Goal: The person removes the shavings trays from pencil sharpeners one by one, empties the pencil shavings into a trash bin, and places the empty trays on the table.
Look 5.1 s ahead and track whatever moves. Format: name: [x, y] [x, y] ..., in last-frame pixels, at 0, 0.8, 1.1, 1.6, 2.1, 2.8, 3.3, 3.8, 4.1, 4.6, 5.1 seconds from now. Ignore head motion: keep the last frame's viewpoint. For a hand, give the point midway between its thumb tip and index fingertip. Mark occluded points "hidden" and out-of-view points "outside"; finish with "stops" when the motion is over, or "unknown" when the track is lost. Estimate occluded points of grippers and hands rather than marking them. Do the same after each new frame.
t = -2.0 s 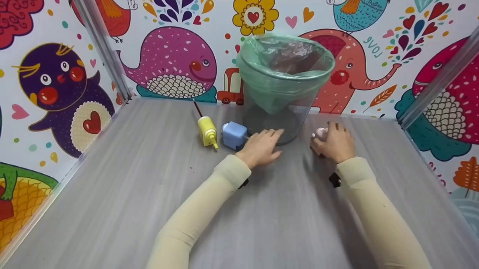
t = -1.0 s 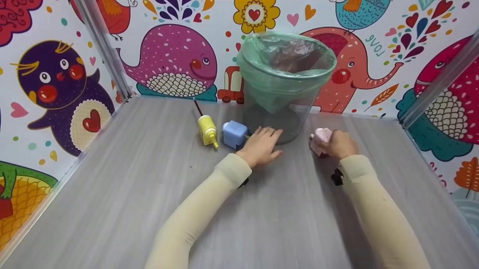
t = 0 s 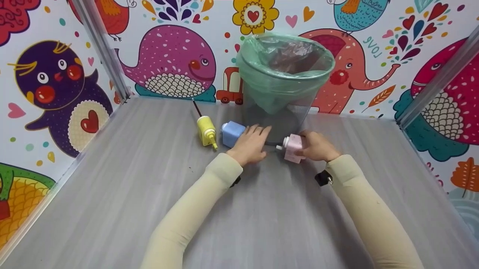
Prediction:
pink pencil sharpener with pencil: [294, 148] [281, 149] [277, 149] [272, 148] stops
right hand: [296, 148] [283, 150] [278, 150] [272, 148] [274, 147] [289, 160] [287, 171] [281, 166] [277, 161] stops

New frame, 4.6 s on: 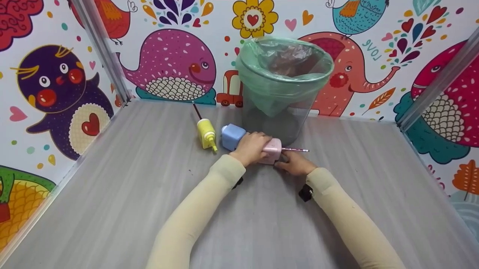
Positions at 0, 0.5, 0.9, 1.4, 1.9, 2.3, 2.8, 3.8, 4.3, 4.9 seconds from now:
clear pinkish shavings tray: hidden hidden hidden hidden hidden hidden hidden [282, 158] [288, 158] [293, 157]
right hand: [275, 161] [274, 163] [273, 163] [272, 164] [273, 163] [272, 163] [272, 163] [277, 163] [283, 163] [292, 165]

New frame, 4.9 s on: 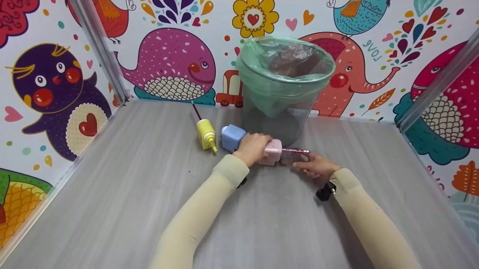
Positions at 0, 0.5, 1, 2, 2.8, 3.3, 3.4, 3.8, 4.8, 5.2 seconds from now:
clear pinkish shavings tray: [293, 158] [303, 150] [314, 142] [306, 134] [305, 118] [316, 94] [315, 87] [312, 72] [316, 64] [303, 63]
right hand: [292, 166] [304, 156] [314, 149] [306, 141] [309, 123] [320, 97] [320, 91] [320, 79] [316, 63] [302, 63]

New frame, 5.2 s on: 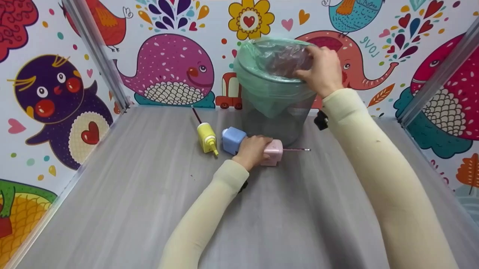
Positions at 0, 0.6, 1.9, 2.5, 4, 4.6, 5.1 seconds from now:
clear pinkish shavings tray: [301, 63] [298, 62] [292, 61] [295, 60] [347, 115] [317, 146] [315, 150]
right hand: [300, 62] [299, 58] [291, 66] [294, 64] [340, 112] [315, 145] [316, 152]

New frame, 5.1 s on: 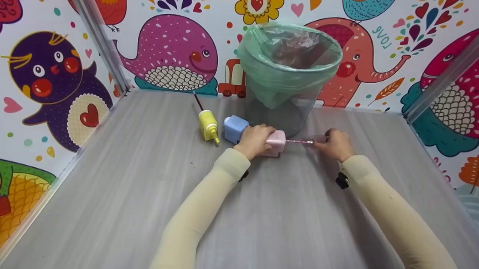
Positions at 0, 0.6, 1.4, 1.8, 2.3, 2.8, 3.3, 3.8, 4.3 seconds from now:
clear pinkish shavings tray: [318, 143] [306, 144] stops
left hand: [272, 142] [273, 142] [273, 142] [272, 142] [273, 142] [269, 136] [245, 126] [243, 133] [241, 133]
right hand: [319, 145] [308, 147] [304, 143] [304, 144] [306, 146] [300, 140] [285, 137] [269, 136] [263, 139]

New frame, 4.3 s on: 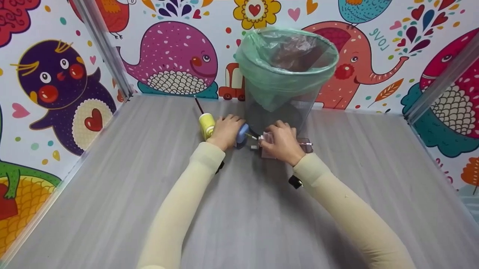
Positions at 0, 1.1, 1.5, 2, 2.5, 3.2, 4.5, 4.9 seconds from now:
blue pencil sharpener with pencil: [237, 133] [233, 136] [235, 140] [242, 151] [258, 159] [268, 161] [274, 161] [274, 160]
left hand: [241, 135] [236, 133] [237, 139] [247, 152] [263, 160] [271, 160] [277, 158] [277, 158]
right hand: [262, 141] [254, 142] [255, 142] [269, 135] [280, 136] [299, 163] [283, 173] [283, 176]

